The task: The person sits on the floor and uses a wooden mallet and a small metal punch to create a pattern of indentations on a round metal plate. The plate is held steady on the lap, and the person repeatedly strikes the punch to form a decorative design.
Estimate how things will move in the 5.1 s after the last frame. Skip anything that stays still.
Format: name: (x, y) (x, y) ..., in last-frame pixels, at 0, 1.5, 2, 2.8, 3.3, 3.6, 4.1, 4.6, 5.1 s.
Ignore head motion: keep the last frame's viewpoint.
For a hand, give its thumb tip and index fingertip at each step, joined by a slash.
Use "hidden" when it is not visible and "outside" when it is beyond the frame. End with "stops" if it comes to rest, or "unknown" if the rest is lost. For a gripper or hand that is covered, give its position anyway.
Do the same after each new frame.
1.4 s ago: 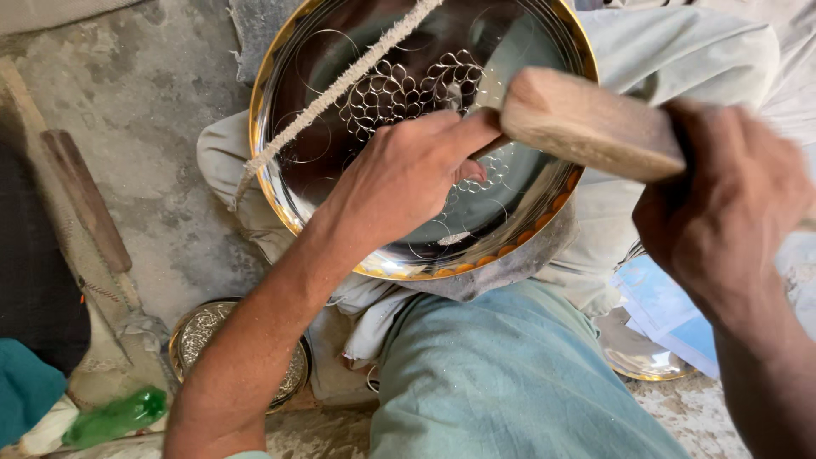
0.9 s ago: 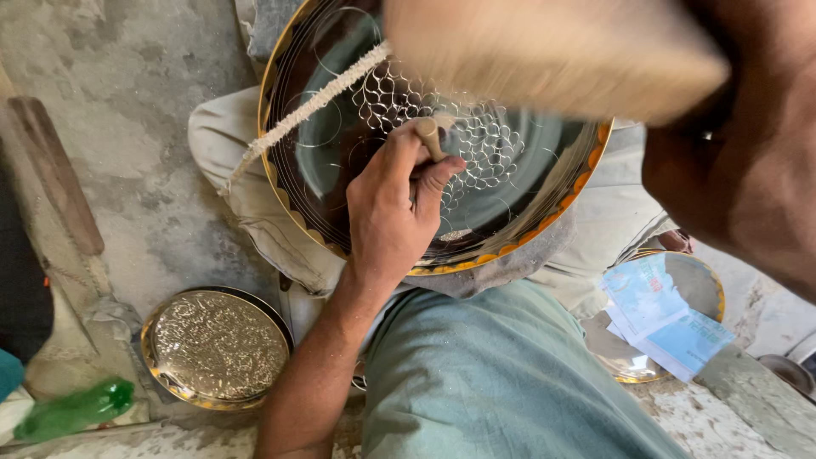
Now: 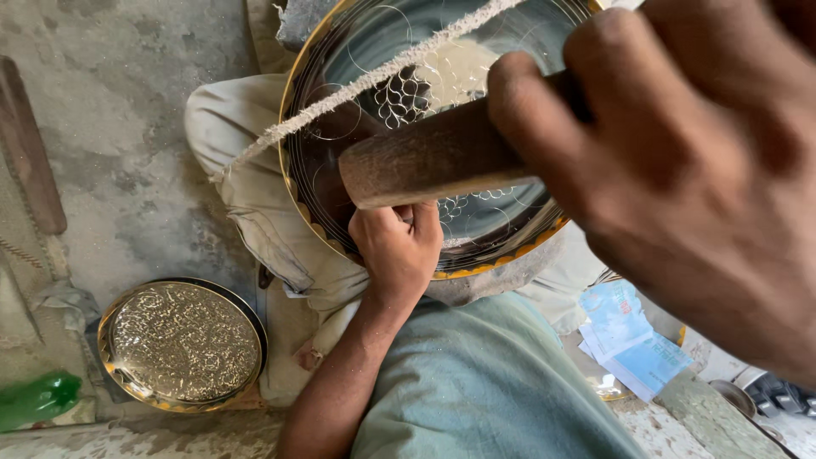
wooden mallet: (504, 138) (520, 110) (470, 150) (702, 227) (674, 190) (697, 182) (565, 306) stops
small metal punch: hidden hidden hidden (527, 175) (499, 157) (294, 166) (278, 202) (384, 274) (301, 269)
round gold-rimmed metal plate: (444, 121) (444, 121) (444, 121) (444, 121) (444, 121) (444, 121) (449, 144) (463, 156) (481, 139)
left hand: (425, 186)/(411, 198) (447, 176)/(427, 166) (433, 190)/(422, 199) (485, 176)/(532, 157) (481, 176)/(500, 148) (350, 169)/(322, 158) (301, 211)/(284, 189) (390, 256)/(374, 242) (327, 270)/(307, 248)
right hand: (574, 142)/(507, 43) (622, 123)/(573, 45) (550, 135)/(502, 62) (611, 252)/(659, 227) (624, 223)/(659, 181) (615, 218)/(661, 197) (574, 200)/(579, 182) (590, 67)/(595, 53) (564, 242)/(584, 216)

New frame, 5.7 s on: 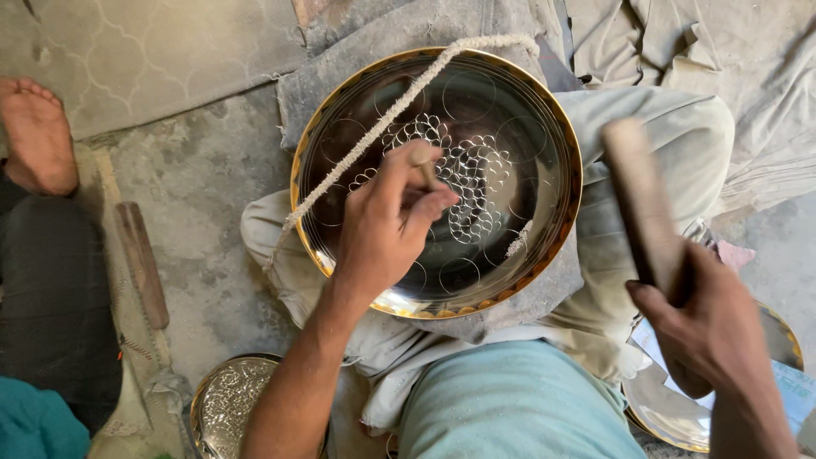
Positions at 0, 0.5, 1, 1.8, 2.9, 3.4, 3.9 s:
wooden mallet: (657, 249) (705, 210) (660, 173) (449, 165) (644, 286) (628, 188) (545, 121)
small metal punch: (430, 176) (503, 177) (497, 176) hidden (517, 219) (468, 192) (416, 201)
left hand: (451, 195)/(434, 150) (491, 202)/(508, 152) (487, 204)/(499, 160) (426, 209)/(398, 209) (472, 221)/(525, 209) (472, 209)/(480, 171) (444, 207)/(420, 193)
right hand: (637, 294)/(669, 259) (658, 275)/(695, 235) (652, 213)/(676, 182) (589, 173)/(538, 125) (608, 302)/(644, 263) (652, 228)/(642, 168) (596, 149)/(572, 93)

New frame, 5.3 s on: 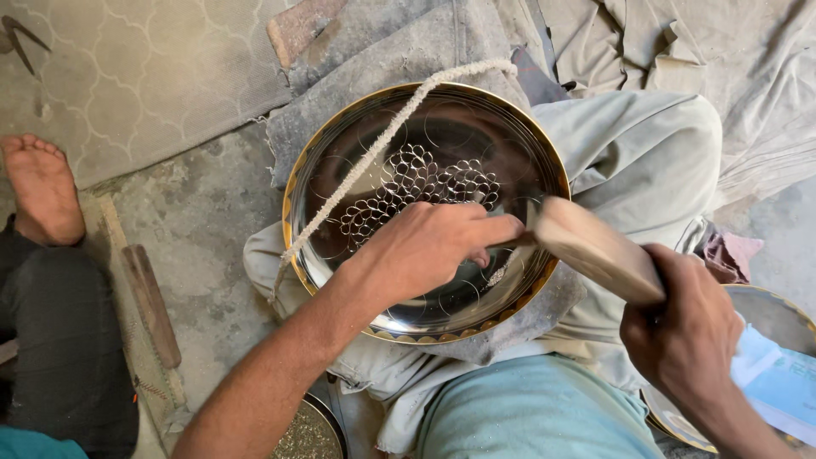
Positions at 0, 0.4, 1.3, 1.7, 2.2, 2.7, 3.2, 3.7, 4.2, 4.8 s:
wooden mallet: (625, 268) (627, 221) (463, 203) (556, 143) (618, 208) (656, 288) (679, 200) (568, 170) (451, 192) (508, 160)
small metal punch: (510, 241) (481, 220) (454, 219) (441, 218) (482, 222) (526, 258) (473, 216) (453, 220) (410, 255) (423, 233)
left hand: (475, 235)/(512, 231) (474, 238)/(486, 209) (426, 245)/(412, 248) (459, 236)/(439, 205) (478, 236)/(487, 210) (490, 250)/(513, 246) (480, 244)/(470, 206) (470, 238)/(454, 203) (436, 255)/(422, 260) (449, 241)/(426, 234)
right hand: (637, 294)/(652, 247) (645, 253)/(649, 211) (515, 189)/(504, 152) (644, 161)/(591, 89) (652, 244)/(654, 181) (628, 310)/(654, 276) (675, 250)/(702, 181) (636, 192)/(588, 132) (545, 195)/(445, 150) (599, 144)/(500, 104)

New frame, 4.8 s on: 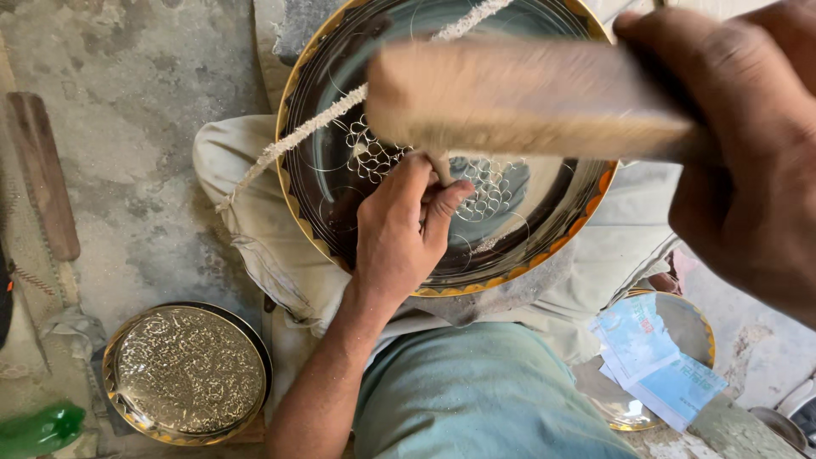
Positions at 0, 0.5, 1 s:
wooden mallet: (599, 102) (674, 137) (627, 263)
small metal punch: (441, 170) (491, 170) (542, 216)
left hand: (470, 187)/(443, 173) (497, 197)/(497, 168) (499, 206)/(525, 200)
right hand: (711, 111)/(637, 20) (705, 189)/(693, 101) (624, 289)/(663, 250)

